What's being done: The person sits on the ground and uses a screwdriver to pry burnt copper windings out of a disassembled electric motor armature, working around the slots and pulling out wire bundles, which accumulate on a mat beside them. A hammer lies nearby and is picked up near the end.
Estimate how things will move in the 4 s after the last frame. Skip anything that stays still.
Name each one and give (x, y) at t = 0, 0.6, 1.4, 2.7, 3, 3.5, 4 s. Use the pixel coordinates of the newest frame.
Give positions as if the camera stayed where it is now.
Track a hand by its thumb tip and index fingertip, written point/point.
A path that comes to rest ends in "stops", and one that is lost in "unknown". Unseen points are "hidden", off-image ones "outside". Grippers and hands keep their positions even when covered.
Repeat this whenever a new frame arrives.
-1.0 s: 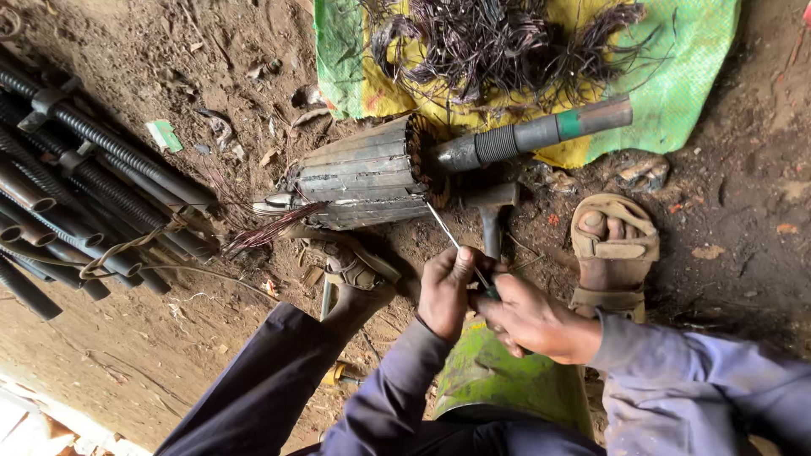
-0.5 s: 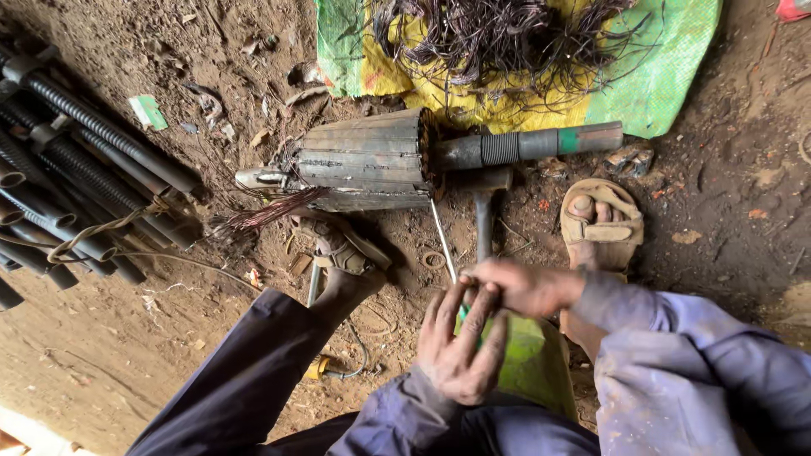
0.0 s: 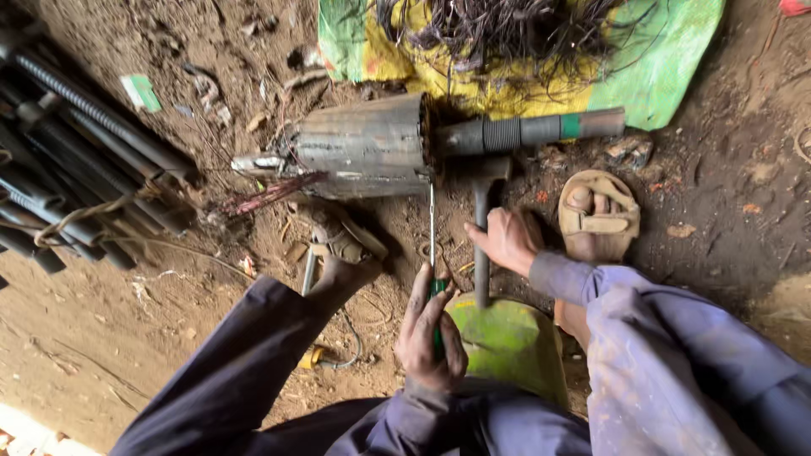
green-handled screwdriver: (433, 269) (455, 260) (433, 257) (436, 237) (432, 239) (433, 235) (446, 232)
metal hammer: (482, 215) (533, 236) (490, 198) stops
left hand: (433, 314)/(435, 294) (459, 294)/(469, 269) (441, 302)/(431, 275) (461, 240)/(465, 240) (450, 253)/(446, 266) (446, 242)/(447, 256) (472, 244)/(477, 245)
right hand: (461, 227)/(494, 234) (515, 261)/(506, 255) (439, 252)/(423, 248) (434, 236)/(447, 238) (426, 239)/(448, 243) (430, 231)/(447, 237) (435, 229)/(455, 236)

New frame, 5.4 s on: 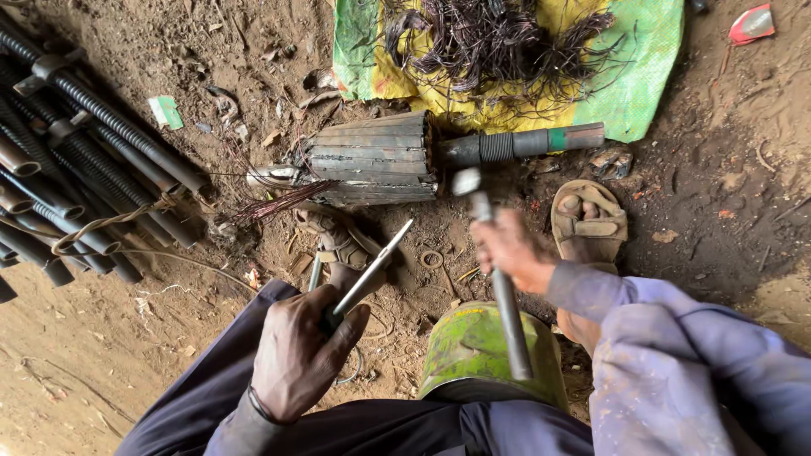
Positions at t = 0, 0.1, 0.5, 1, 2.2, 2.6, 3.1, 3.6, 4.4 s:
green-handled screwdriver: (359, 285) (366, 287) (369, 288) (372, 293) (376, 294) (374, 293) (360, 280) (393, 279) (474, 232)
metal hammer: (494, 257) (492, 256) (498, 251) (502, 258) (498, 252) (499, 252) (487, 263) (464, 254) (474, 222)
left hand: (365, 310)/(344, 314) (367, 309)/(349, 304) (370, 314)/(354, 301) (376, 315)/(349, 301) (376, 320)/(348, 319) (378, 316)/(357, 298) (365, 315)/(348, 304) (394, 309)/(384, 327) (457, 252)/(458, 244)
right hand: (470, 226)/(473, 231) (468, 233)/(471, 231) (471, 229)/(479, 225) (480, 236)/(488, 226) (479, 237)/(491, 214) (481, 231)/(490, 218) (463, 245)/(475, 210) (457, 260)/(462, 238) (486, 251)/(479, 229)

